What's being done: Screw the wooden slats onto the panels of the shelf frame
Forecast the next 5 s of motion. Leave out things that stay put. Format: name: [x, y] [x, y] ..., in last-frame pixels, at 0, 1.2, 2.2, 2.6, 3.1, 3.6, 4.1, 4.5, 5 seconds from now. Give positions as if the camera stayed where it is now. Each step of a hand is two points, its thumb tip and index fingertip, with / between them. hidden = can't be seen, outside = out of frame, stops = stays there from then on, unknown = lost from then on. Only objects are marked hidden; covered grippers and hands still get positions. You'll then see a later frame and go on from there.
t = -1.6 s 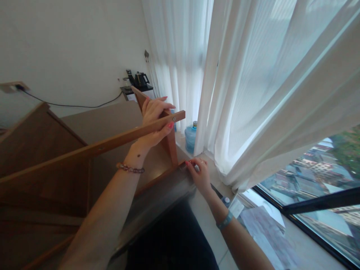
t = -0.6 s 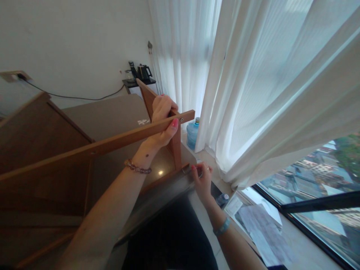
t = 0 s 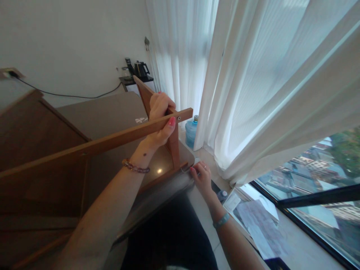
small metal hex key: [188, 171] [183, 179] [181, 179] [183, 175] [189, 174] [185, 176] [184, 176] [183, 179] [178, 179]
left hand: [174, 120]/[175, 117] [178, 124]/[175, 120] [176, 126]/[176, 121] [177, 127]/[177, 121] [177, 128]/[176, 121] [178, 126]/[176, 120] [177, 127]/[176, 121] [178, 127]/[176, 122] [187, 149]/[184, 118]
right hand: [190, 168]/[192, 173] [184, 180]/[187, 189] [177, 178]/[184, 179] [184, 168]/[185, 177] [186, 168]/[190, 169] [185, 175]/[182, 174] [185, 177]/[183, 179] [184, 176]/[182, 181] [184, 173]/[181, 183]

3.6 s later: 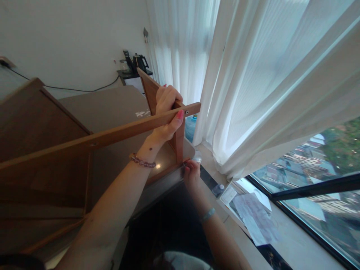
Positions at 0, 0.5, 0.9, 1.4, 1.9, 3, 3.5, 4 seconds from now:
left hand: [184, 114]/[181, 110] [183, 115]/[181, 111] [184, 115]/[181, 112] [191, 138]/[188, 108] [192, 133]/[186, 109] [192, 134]/[185, 109] [190, 131]/[184, 111] [190, 130]/[183, 110]
right hand: [186, 166]/[183, 165] [186, 169]/[184, 170] [186, 167]/[183, 172] [185, 164]/[182, 174] [182, 170]/[182, 170] [183, 174]/[180, 170] [187, 163]/[192, 153] [186, 167]/[191, 169]

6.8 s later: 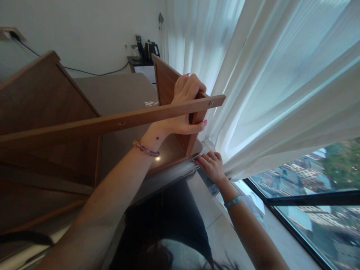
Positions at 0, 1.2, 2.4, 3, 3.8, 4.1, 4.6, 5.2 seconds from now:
small metal hex key: [195, 160] [191, 158] [193, 161] [192, 161] [184, 163] [190, 160] [190, 158] [196, 158]
left hand: [208, 122]/[202, 102] [207, 121]/[202, 101] [208, 121]/[203, 101] [211, 124]/[205, 102] [205, 132]/[211, 96] stops
right hand: [195, 160]/[200, 163] [190, 156]/[192, 163] [194, 162]/[194, 161] [193, 162]/[192, 168] [192, 158]/[184, 163] [188, 161]/[191, 159] [189, 158]/[191, 163] [195, 157]/[202, 153]

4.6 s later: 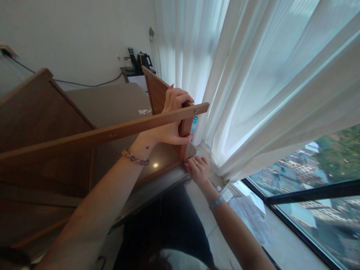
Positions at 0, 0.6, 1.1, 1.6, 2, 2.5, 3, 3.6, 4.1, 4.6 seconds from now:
right hand: [184, 162]/[186, 167] [189, 161]/[196, 157] [189, 165]/[187, 165] [187, 165]/[184, 170] [185, 163]/[187, 165] [185, 169]/[182, 166] [189, 169]/[181, 167] [187, 162]/[191, 158] [187, 162]/[188, 167] [187, 164]/[185, 171]

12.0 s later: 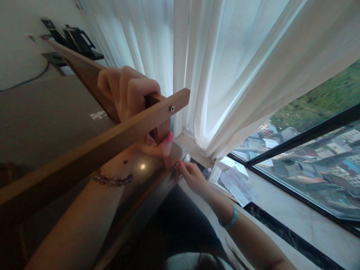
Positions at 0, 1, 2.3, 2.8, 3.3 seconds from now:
small metal hex key: [176, 167] [176, 168] [176, 168] [171, 178] [171, 179]
right hand: [179, 163]/[176, 180] [174, 170]/[179, 175] [178, 170]/[175, 180] [177, 169]/[173, 188] [176, 170]/[173, 188]

